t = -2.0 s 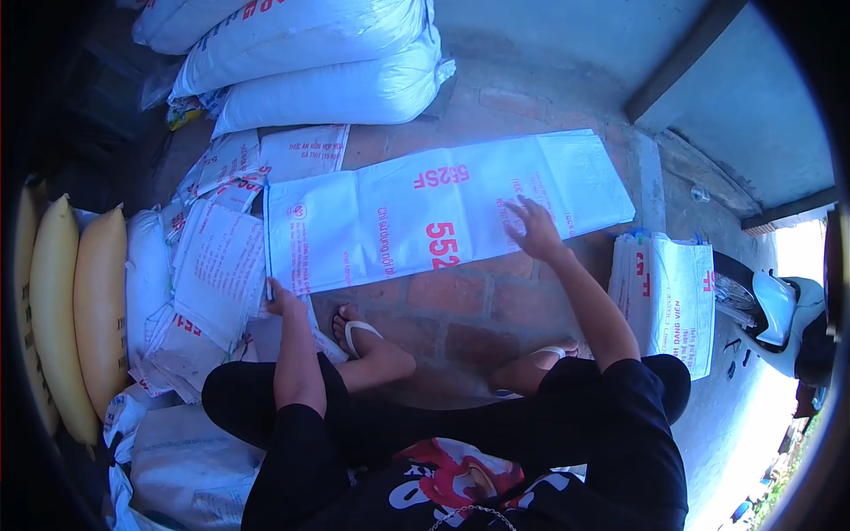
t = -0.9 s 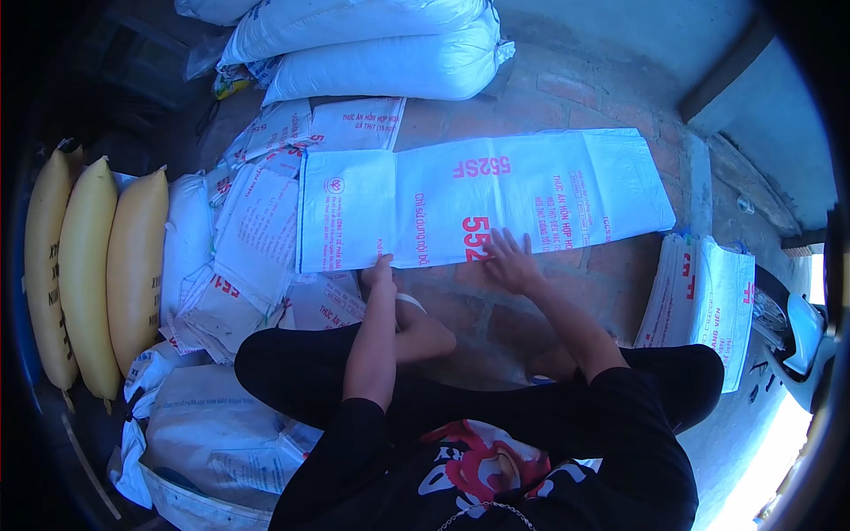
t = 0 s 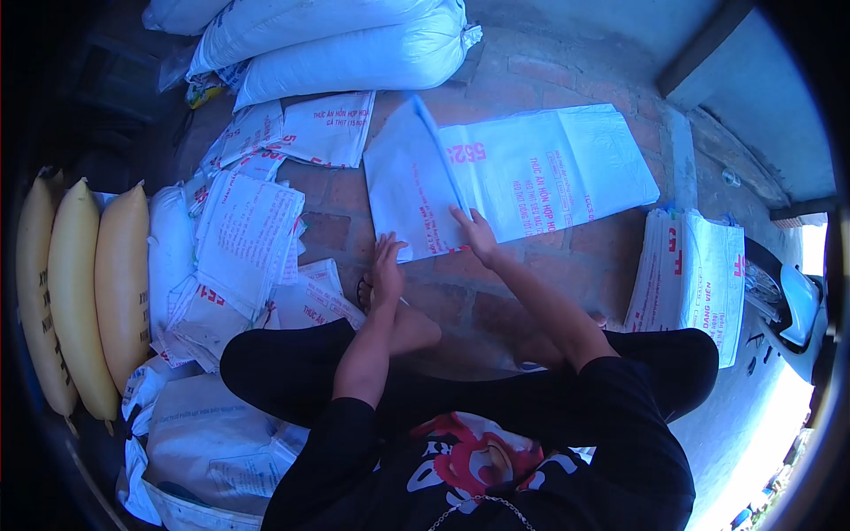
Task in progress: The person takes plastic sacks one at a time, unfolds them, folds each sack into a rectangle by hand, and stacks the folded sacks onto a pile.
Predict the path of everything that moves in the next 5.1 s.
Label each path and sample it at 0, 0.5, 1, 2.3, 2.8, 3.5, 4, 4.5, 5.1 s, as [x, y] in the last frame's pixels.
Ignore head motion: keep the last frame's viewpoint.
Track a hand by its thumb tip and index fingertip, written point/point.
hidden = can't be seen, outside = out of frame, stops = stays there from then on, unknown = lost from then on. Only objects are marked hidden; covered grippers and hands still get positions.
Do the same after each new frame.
white woven sack with red print: [505, 177] [507, 179] [539, 172] [522, 185] [515, 178] [514, 178] [538, 155] [533, 179] [556, 208]
left hand: [392, 259]/[401, 239] [396, 249]/[381, 232] [477, 203]/[474, 189] [419, 234]/[410, 232] [432, 235]/[426, 234] [432, 231]/[428, 226] [561, 241]/[556, 221] [505, 201]/[492, 197] [478, 198]/[487, 201]
right hand: [456, 208]/[464, 211] [475, 237]/[482, 218] [478, 248]/[489, 240] [519, 218]/[524, 215] [524, 205]/[535, 197] [508, 238]/[520, 212] [543, 234]/[542, 219] [522, 226]/[515, 226] [595, 229]/[601, 222]

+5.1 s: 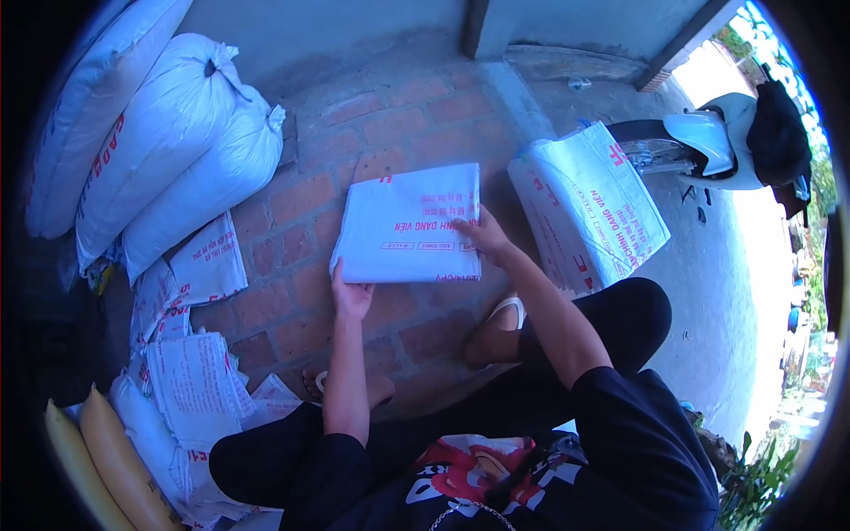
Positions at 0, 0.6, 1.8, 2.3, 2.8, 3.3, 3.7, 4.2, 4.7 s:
white woven sack with red print: [412, 226] [634, 168] [588, 168] stops
white woven sack with red print: [193, 381] [193, 381] [193, 381] [193, 381] [185, 362] [280, 195] [386, 221] [365, 240] [336, 242]
small bunch of folded white sacks: hidden hidden hidden hidden [197, 421] [241, 301] stops
left hand: [343, 259]/[354, 256] [558, 128]/[545, 122] [196, 356]/[190, 347] [262, 422]/[258, 421] [187, 352]/[180, 347] [175, 255]/[175, 246] [359, 264]/[330, 237] [294, 262]/[298, 260] [246, 289]/[243, 284]
right hand: [453, 221]/[457, 210] [676, 227]/[671, 218] [546, 81]/[547, 62] [413, 174]/[407, 165] [407, 190]/[400, 184] [335, 221]/[357, 191] [357, 233]/[350, 178] [396, 250]/[346, 207] [391, 190]/[390, 174]

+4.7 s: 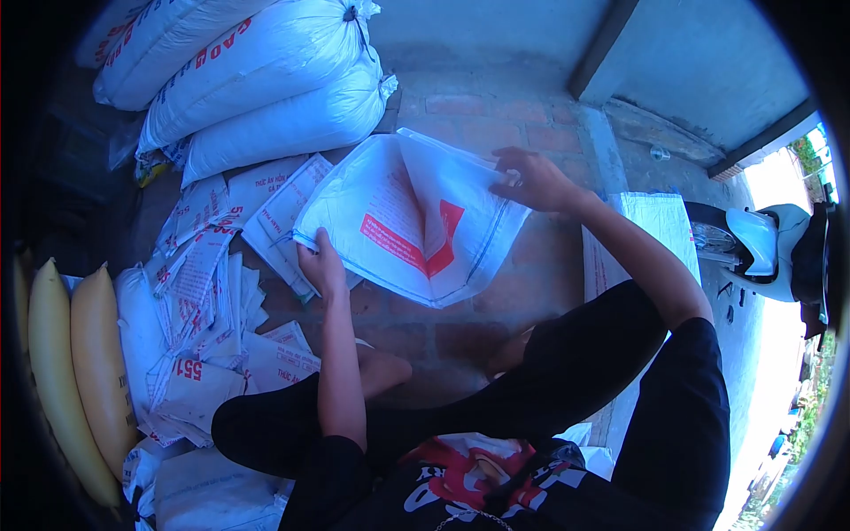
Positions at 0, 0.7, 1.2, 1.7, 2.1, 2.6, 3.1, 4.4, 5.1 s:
white woven sack with red print: [414, 219] [419, 220] [442, 217] [470, 184] [470, 185] [463, 196] [479, 203] [376, 232] [364, 145]
left hand: [319, 228]/[316, 222] [301, 241]/[299, 236] [354, 190]/[355, 185] [471, 188]/[453, 174] [497, 227]/[477, 210] [470, 219]/[470, 214] [401, 211]/[414, 211] [171, 259]/[175, 257] [139, 268]/[146, 252]
right hand: [499, 189]/[500, 174] [513, 288]/[526, 269] [455, 323]/[462, 269] [478, 229]/[481, 236] [492, 203]/[481, 217] [483, 210]/[474, 215] [529, 153]/[521, 164] [691, 114]/[685, 127] [660, 79]/[663, 86]

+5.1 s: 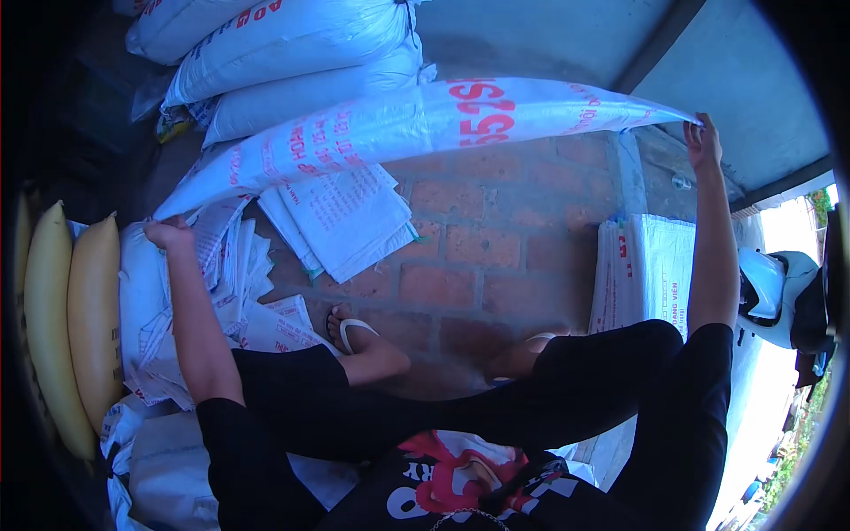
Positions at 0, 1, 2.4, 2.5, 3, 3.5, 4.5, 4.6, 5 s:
white woven sack with red print: [425, 119] [418, 211] [420, 211] [428, 210] [459, 205] [461, 206] [515, 196] stops
left hand: [148, 220]/[158, 205] [333, 262]/[304, 286] [341, 281]/[332, 270] [345, 283]/[341, 271] [355, 280]/[349, 267] [352, 258]/[350, 251] [454, 252]/[448, 246] [454, 256]/[447, 250] [459, 256]/[455, 258]
right hand: [697, 110]/[698, 117] [430, 284]/[415, 260] [440, 281]/[439, 256] [439, 278]/[439, 256] [433, 239]/[432, 244] [436, 265]/[443, 251] [459, 263]/[459, 267] [462, 262]/[461, 269] [467, 263]/[463, 273]

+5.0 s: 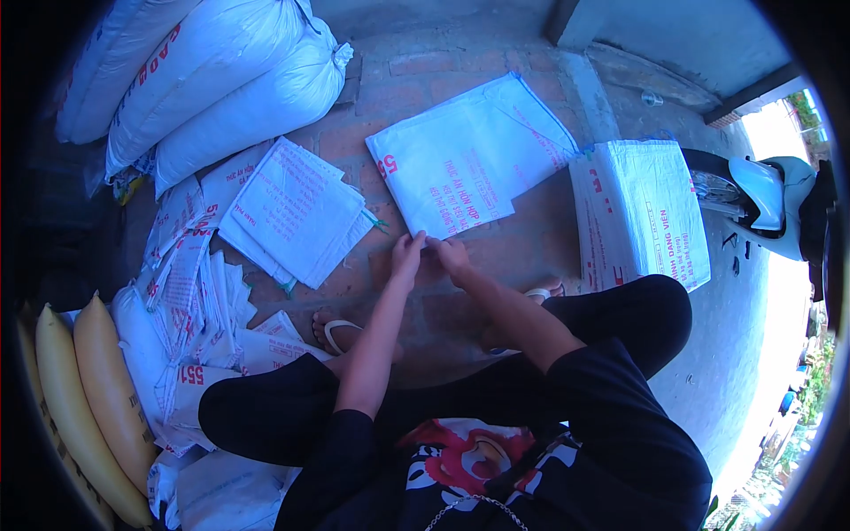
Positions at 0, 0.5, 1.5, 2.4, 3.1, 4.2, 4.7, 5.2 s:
white woven sack with red print: [467, 157] [445, 171] [399, 197] [412, 196] [448, 228] [467, 190] [467, 180] [469, 177]
left hand: [421, 231]/[419, 233] [392, 256]/[392, 256] [302, 193]/[303, 195] [271, 259]/[267, 268] [354, 357]/[336, 337] [403, 173]/[401, 179] [413, 169]/[404, 174] [452, 188]/[445, 161]
right hand: [429, 237]/[430, 247] [454, 220]/[457, 226] [356, 308]/[350, 297] [402, 295]/[391, 283] [569, 280]/[561, 268] [532, 175]/[529, 185] [521, 175]/[530, 181] [507, 181]/[511, 168]

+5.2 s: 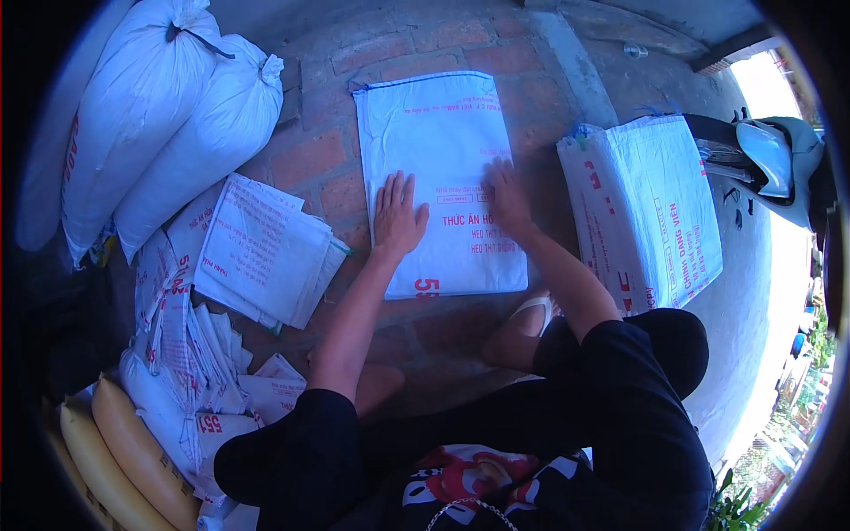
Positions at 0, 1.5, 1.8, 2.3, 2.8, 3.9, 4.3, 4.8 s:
white woven sack with red print: [441, 186] [439, 191] [433, 195] [433, 194] [431, 202] [419, 196] [418, 235] [419, 209]
left hand: [423, 203]/[410, 173] [434, 271]/[409, 239] [427, 287]/[401, 256] [419, 285]/[394, 256] [381, 302]/[390, 273] [351, 278]/[351, 267] [322, 252]/[332, 253] [355, 218]/[333, 205]
right hand: [487, 182]/[489, 165] [472, 297]/[469, 244] unknown

